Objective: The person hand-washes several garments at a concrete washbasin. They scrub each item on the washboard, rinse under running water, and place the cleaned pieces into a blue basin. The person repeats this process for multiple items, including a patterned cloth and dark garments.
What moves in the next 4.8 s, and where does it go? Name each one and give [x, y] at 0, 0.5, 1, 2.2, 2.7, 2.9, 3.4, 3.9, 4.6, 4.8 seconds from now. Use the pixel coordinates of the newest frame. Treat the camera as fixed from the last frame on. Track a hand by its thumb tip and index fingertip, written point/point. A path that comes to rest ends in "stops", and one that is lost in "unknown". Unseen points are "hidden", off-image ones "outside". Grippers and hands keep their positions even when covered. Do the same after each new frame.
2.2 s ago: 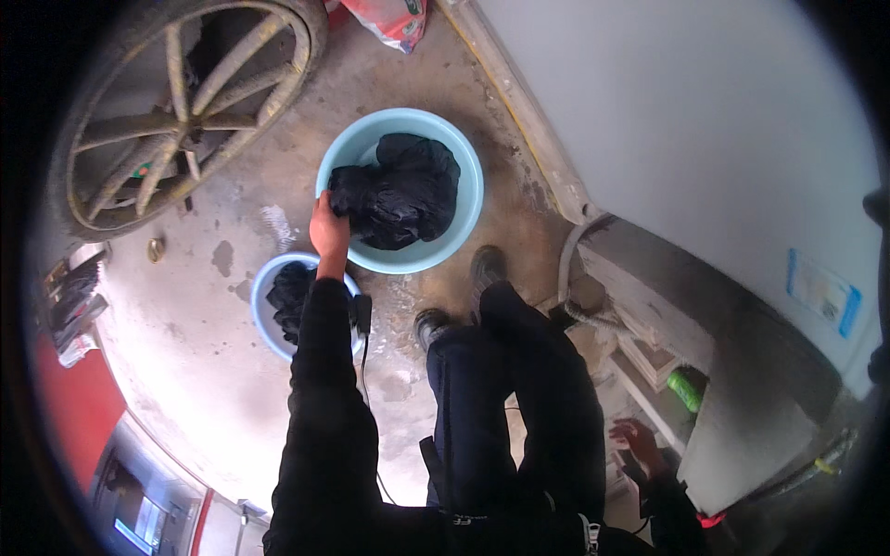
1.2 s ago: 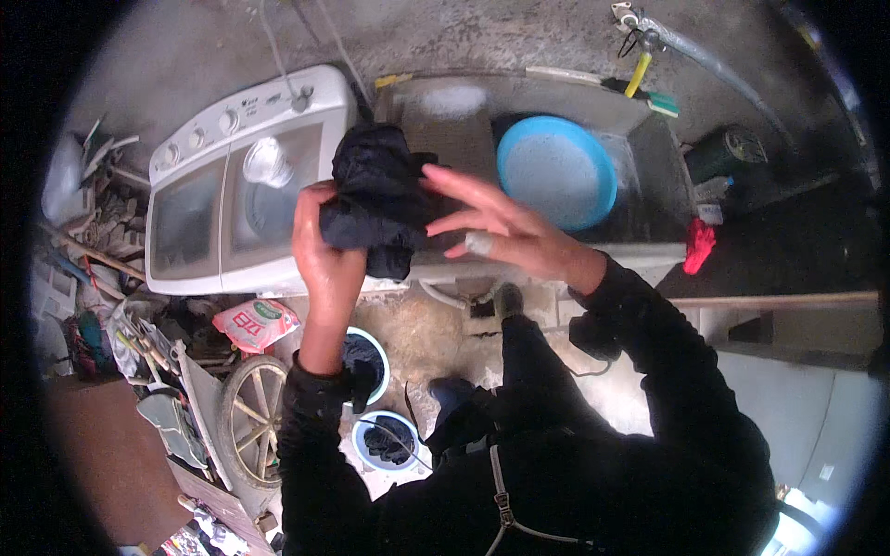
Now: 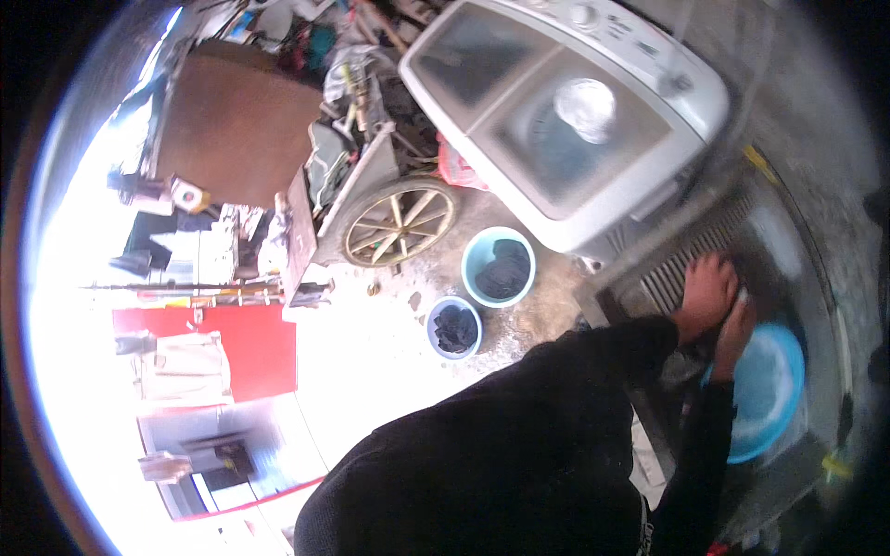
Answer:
dark wet garment: [726, 296] [741, 288] [722, 291] [667, 310] [671, 306] [683, 295] [703, 286] [696, 276] [690, 299] [715, 275]
left hand: [730, 287]/[725, 272] [744, 289]/[745, 280] [735, 280]/[734, 265] [689, 311]/[687, 303] [686, 318]/[692, 312] [702, 279]/[704, 270] [719, 281]/[720, 268] [722, 233]/[729, 235] [702, 301]/[703, 300] [735, 258]/[735, 252]
right hand: [735, 297]/[735, 290] [755, 307]/[760, 301] [727, 296]/[735, 288] [687, 328]/[697, 320] [694, 318]/[702, 311] [701, 298]/[705, 299] [749, 289]/[751, 286] [730, 275]/[735, 272] [710, 300]/[720, 294] [737, 272]/[745, 270]

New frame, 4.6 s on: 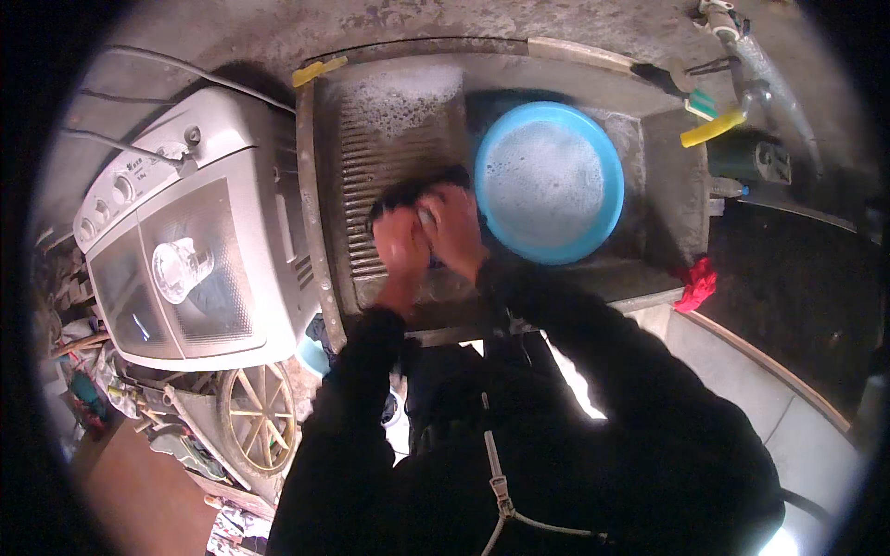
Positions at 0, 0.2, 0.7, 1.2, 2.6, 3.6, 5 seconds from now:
dark wet garment: [420, 206] [413, 166] [410, 190] [402, 164] [370, 193] [421, 226] [415, 228]
left hand: [413, 213]/[413, 212] [394, 150]/[389, 145] [385, 158]/[385, 163] [359, 148]/[361, 146] [492, 191]/[491, 182] [408, 201]/[400, 194] [398, 228]/[387, 221]
right hand: [419, 201]/[420, 185] [409, 154]/[414, 142] [399, 167]/[404, 155] [754, 95]/[762, 88] [567, 183]/[563, 175] [415, 203]/[418, 194] [421, 235]/[425, 218]

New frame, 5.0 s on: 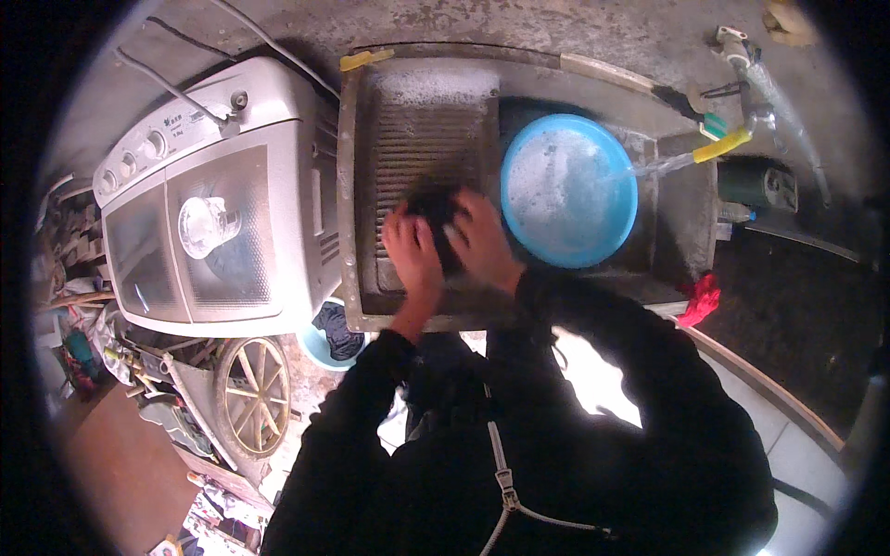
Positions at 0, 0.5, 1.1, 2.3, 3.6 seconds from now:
dark wet garment: [437, 222] [440, 211] [438, 232] [435, 164] [451, 228]
left hand: [426, 215]/[415, 208] [449, 214]/[444, 205] [410, 177]/[411, 182] [422, 144]/[421, 142] [447, 229]/[439, 219]
right hand: [446, 224]/[451, 210] [450, 183]/[451, 175] [432, 207]/[439, 200] [442, 151]/[445, 134] [452, 239]/[456, 218]

